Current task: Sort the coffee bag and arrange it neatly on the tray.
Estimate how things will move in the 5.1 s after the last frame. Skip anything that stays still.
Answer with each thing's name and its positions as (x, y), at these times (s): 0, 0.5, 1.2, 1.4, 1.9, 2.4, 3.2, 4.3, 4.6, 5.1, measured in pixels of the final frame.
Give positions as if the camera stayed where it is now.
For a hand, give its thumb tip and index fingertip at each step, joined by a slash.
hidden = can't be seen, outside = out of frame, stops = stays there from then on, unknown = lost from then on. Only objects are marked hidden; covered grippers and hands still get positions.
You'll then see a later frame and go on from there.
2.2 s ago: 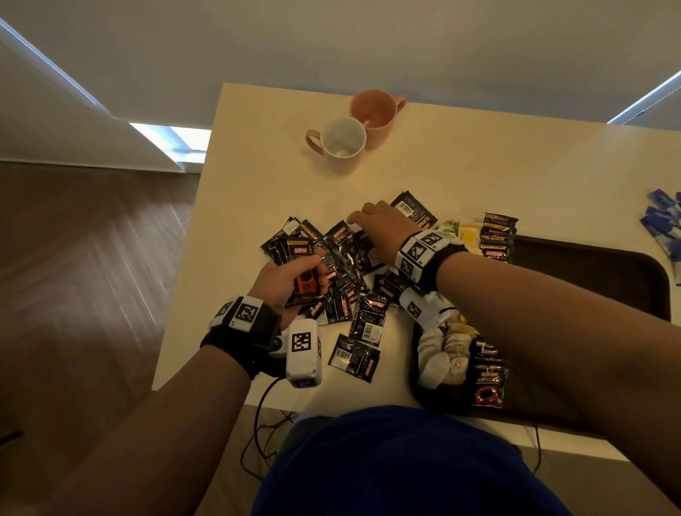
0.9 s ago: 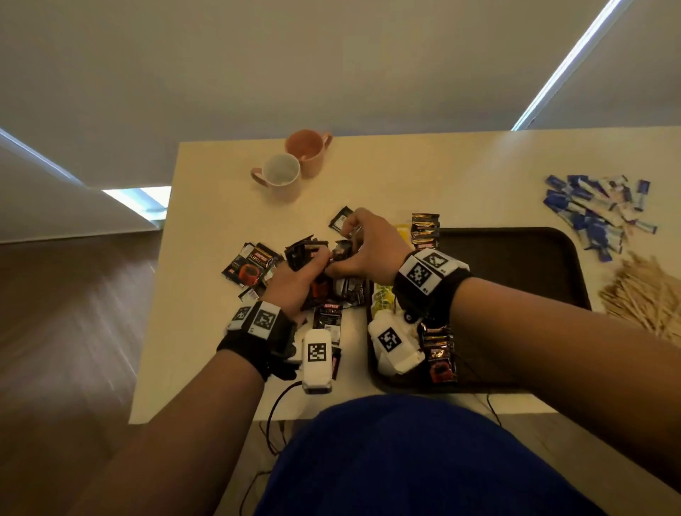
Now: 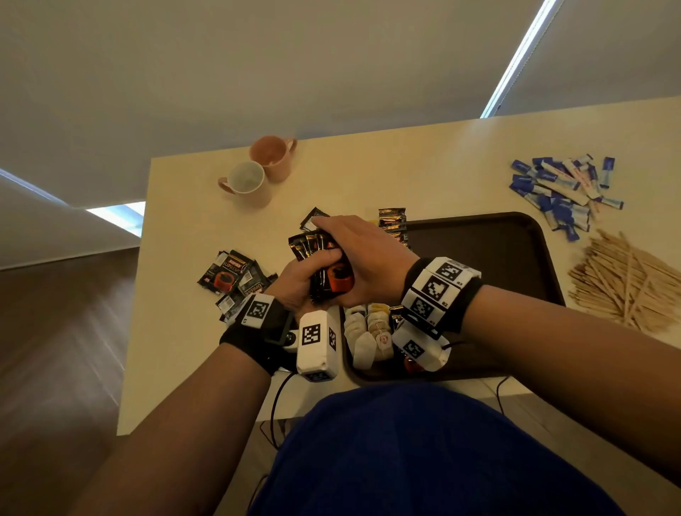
stack of black coffee sachets: (323, 263) (324, 256) (389, 247) (391, 245) (381, 248) (374, 249) (383, 245) (365, 247) (369, 247) (379, 237)
black coffee sachet with red cup: hidden hidden (419, 245) (431, 229) (419, 227) (417, 223) (419, 219) (419, 205) stops
left hand: (340, 252)/(345, 260) (339, 258)/(341, 256) (404, 255)/(399, 245) (405, 253)/(401, 250) (394, 256)/(390, 250) (388, 256)/(381, 249) (402, 245)/(387, 247) (380, 256)/(376, 250) (388, 253)/(379, 248) (407, 240)/(392, 244)
right hand: (328, 303)/(316, 221) (328, 277)/(337, 214) (427, 240)/(426, 241) (443, 229)/(440, 226) (429, 224)/(433, 224) (423, 222)/(430, 224) (429, 213)/(434, 224) (424, 228)/(430, 228) (428, 228)/(434, 229) (417, 217)/(418, 234)

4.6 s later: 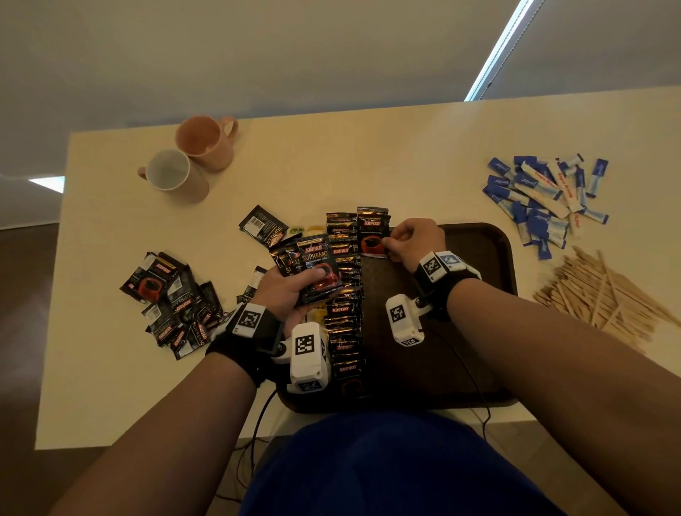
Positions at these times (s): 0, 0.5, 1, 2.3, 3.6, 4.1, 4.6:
black coffee sachet with red cup: hidden (336, 255) (379, 243) (372, 247) hidden hidden hidden
left hand: (325, 274)/(319, 263) (343, 266)/(332, 262) (326, 273)/(320, 262) (318, 274)/(311, 266) (317, 280)/(318, 259) stops
right hand: (383, 238)/(390, 239) (360, 234)/(363, 251) (392, 252)/(394, 249) (385, 237)/(386, 236) (388, 262)/(393, 256) (378, 256)/(389, 253) (378, 258)/(389, 258)

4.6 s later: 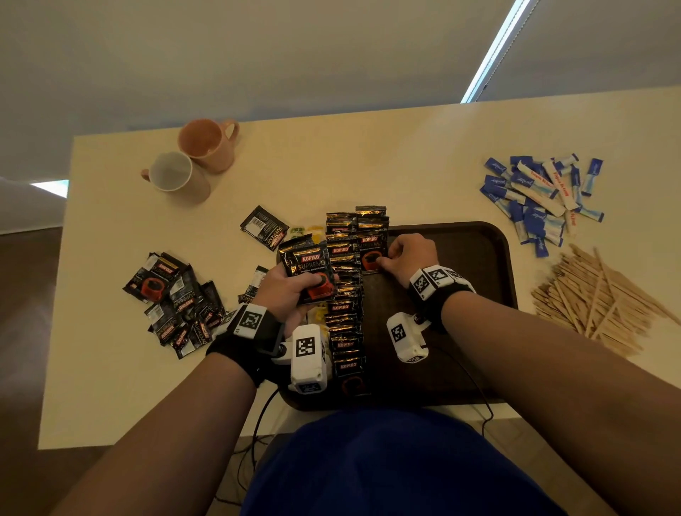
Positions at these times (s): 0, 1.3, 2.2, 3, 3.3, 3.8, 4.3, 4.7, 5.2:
black coffee sachet with red cup: hidden (336, 266) (374, 261) hidden hidden hidden hidden hidden hidden
black coffee sachet with red cup: hidden hidden hidden (331, 276) (339, 280) (339, 279) (334, 273) (369, 261) (375, 270)
left hand: (317, 279)/(317, 260) (322, 272)/(315, 264) (312, 287)/(316, 271) (332, 278)/(323, 266) (322, 261)/(323, 263) (314, 257)/(315, 262) (315, 261)/(315, 265) (304, 252)/(305, 257) (311, 257)/(312, 264)
right hand: (377, 256)/(388, 257) (345, 262)/(348, 257) (382, 258)/(387, 255) (346, 252)/(353, 255) (350, 267)/(352, 262) (348, 266)/(352, 262) (351, 267)/(350, 260) (379, 250)/(383, 244) (382, 262)/(387, 256)

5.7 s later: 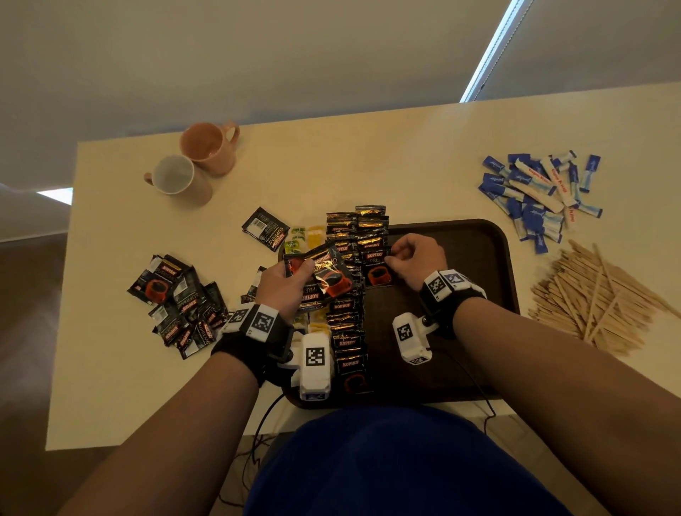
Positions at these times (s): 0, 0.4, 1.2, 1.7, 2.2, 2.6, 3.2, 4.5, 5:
black coffee sachet with red cup: hidden hidden (312, 275) (330, 278) (334, 277) (354, 286) (381, 286) (368, 282) (368, 282)
left hand: (313, 259)/(314, 266) (318, 259)/(320, 265) (327, 295)/(324, 274) (325, 299)/(321, 275) (324, 278)/(327, 256) (348, 280)/(342, 257) (321, 291)/(321, 280) (174, 329)/(139, 265) (196, 355)/(169, 278)
right hand: (385, 258)/(391, 253) (389, 239)/(390, 241) (394, 268)/(396, 266) (387, 267)/(392, 263) (398, 240)/(401, 240) (358, 278)/(358, 275) (388, 282)/(393, 279) (214, 352)/(219, 307) (195, 342)/(187, 289)

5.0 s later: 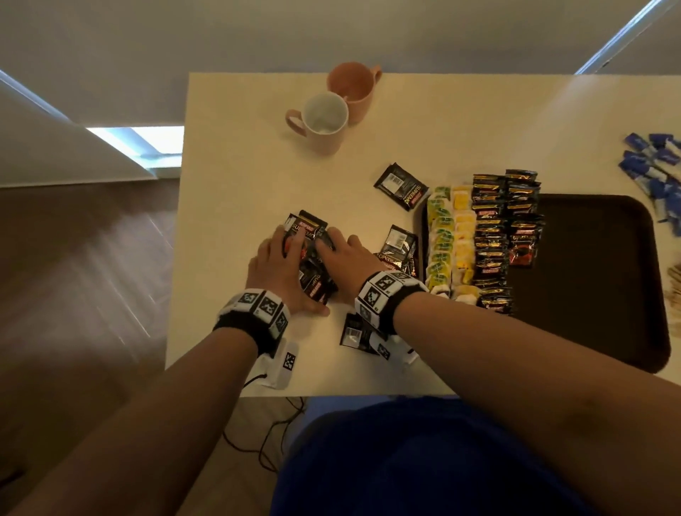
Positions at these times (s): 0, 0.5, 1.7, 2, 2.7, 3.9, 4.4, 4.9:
bunch of black coffee sachets: (310, 255) (308, 251) (234, 245) (264, 248) (285, 235) (311, 217) (286, 239) (273, 257)
few black coffee sachets: hidden hidden (292, 257) (309, 242) (335, 225) (338, 229) hidden hidden
left hand: (326, 310)/(298, 227) (304, 246)/(283, 221) (251, 261)/(255, 243) (266, 234)/(288, 238) (275, 212)/(310, 221) (337, 217)/(325, 206) (291, 224)/(303, 214) (284, 237)/(289, 238)
right hand: (329, 296)/(319, 241) (331, 298)/(326, 243) (299, 253)/(296, 253) (316, 238)/(310, 231) (347, 229)/(346, 222) (340, 224)/(343, 214) (331, 248)/(338, 219) (344, 279)/(340, 235)

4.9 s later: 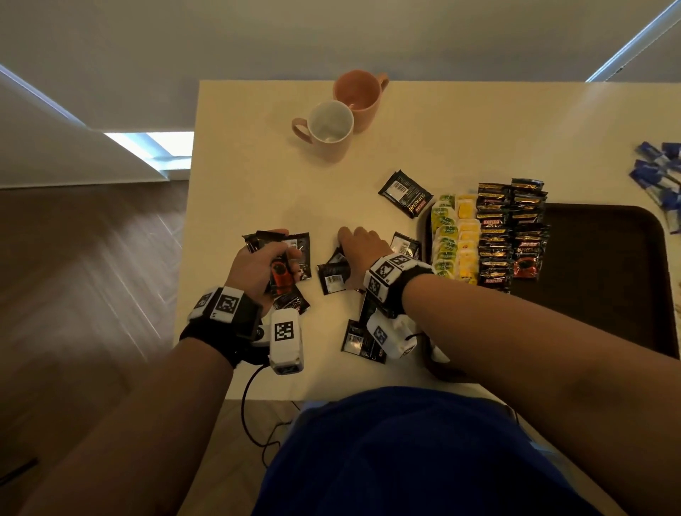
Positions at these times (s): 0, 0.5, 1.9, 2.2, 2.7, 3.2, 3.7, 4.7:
bunch of black coffee sachets: (277, 264) (278, 251) (475, 258) (482, 253) (462, 233) (455, 243) (499, 262) (520, 284)
black coffee sachets with barcode: (335, 273) (332, 241) hidden hidden hidden hidden hidden hidden
left hand: (288, 244)/(293, 245) (300, 245)/(297, 235) (505, 297)/(486, 243) (520, 284)/(497, 236) (468, 215)/(481, 232) (467, 225)/(481, 232) (541, 265)/(516, 254) (549, 275)/(518, 262)
right hand: (347, 285)/(344, 242) (335, 257)/(336, 227) (493, 261)/(489, 262) (496, 230)/(494, 248) (470, 280)/(474, 170) (451, 282)/(451, 197) (489, 298)/(492, 211) (546, 280)/(545, 269)

